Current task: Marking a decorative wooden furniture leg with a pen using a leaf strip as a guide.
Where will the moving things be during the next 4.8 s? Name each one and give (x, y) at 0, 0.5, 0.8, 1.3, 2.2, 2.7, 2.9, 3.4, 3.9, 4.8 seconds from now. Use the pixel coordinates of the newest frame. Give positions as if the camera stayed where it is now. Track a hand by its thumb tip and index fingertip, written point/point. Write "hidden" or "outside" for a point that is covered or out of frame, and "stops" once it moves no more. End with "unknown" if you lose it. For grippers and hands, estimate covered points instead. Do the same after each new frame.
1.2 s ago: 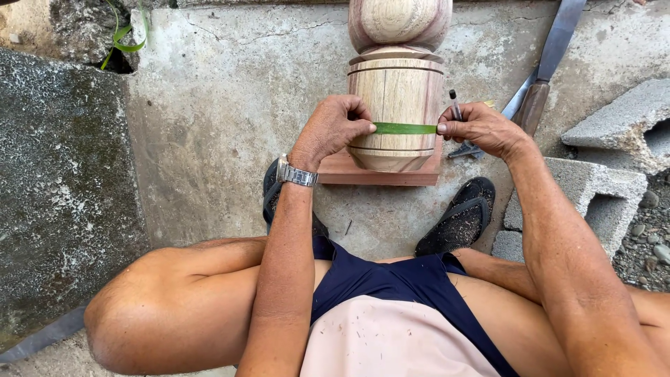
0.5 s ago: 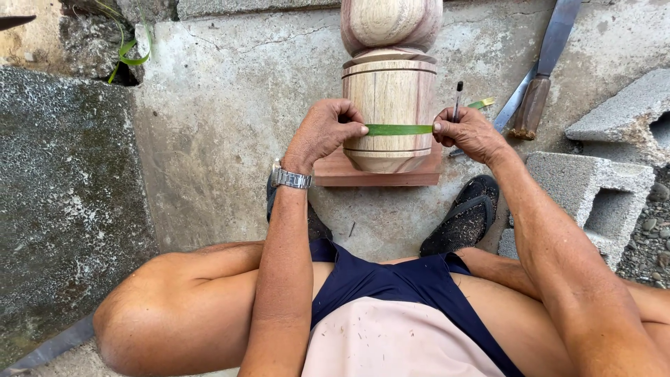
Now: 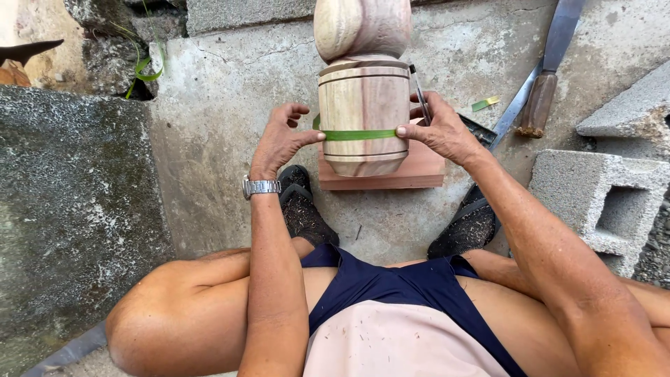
turned wooden furniture leg: (363, 90) (362, 87) (364, 85) (357, 83) (338, 86) (338, 87) (339, 85) (335, 87) (329, 85) (329, 87)
long green leaf strip: (359, 135) (347, 130) (338, 127) (348, 125) (319, 128) (306, 129) stops
clear pen with black cap: (420, 94) (406, 88) (400, 86) (402, 86) (365, 87) (368, 87) (368, 86) (366, 86) (387, 96) (379, 115)
left hand: (323, 137)/(313, 120) (332, 117)/(300, 106) (373, 130)/(299, 94) (360, 127)/(292, 94) (333, 129)/(298, 95) (333, 131)/(282, 100) (335, 128)/(272, 99) (338, 129)/(274, 96) stops
right hand: (398, 129)/(409, 97) (375, 131)/(407, 98) (373, 127)/(407, 95) (381, 124)/(398, 96) (345, 130)/(370, 103) (346, 128)/(368, 100) (345, 126)/(367, 98) (348, 125)/(364, 97) (367, 102)/(368, 102) (352, 124)/(362, 112)

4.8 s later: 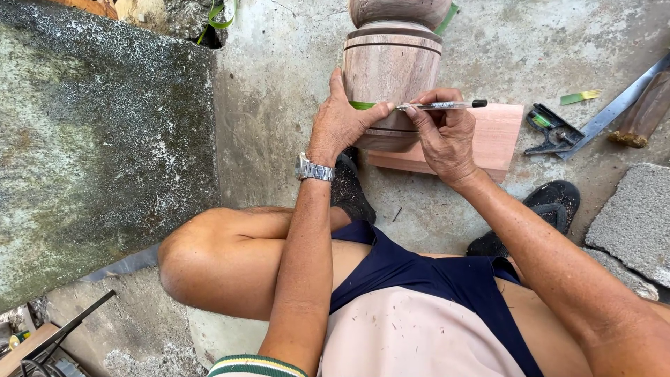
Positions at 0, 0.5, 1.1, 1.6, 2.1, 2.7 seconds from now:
turned wooden furniture leg: (394, 67) (394, 67) (395, 72) (414, 69) (441, 60) (439, 59)
long green leaf strip: (362, 106) (363, 106) (363, 110) (401, 116) (413, 114) (425, 104)
clear pen with black cap: (443, 105) (445, 103) (472, 93) (463, 70) (511, 52) (477, 64)
left hand: (392, 109)/(332, 67) (393, 109)/(336, 67) (395, 113)/(336, 70) (412, 130)/(353, 84) (460, 166)/(447, 119) (468, 164)/(459, 134)
right hand: (411, 111)/(424, 99) (412, 110)/(425, 100) (432, 95)/(443, 88) (440, 85)/(455, 88) (473, 91)/(507, 79) (453, 114)/(486, 97)

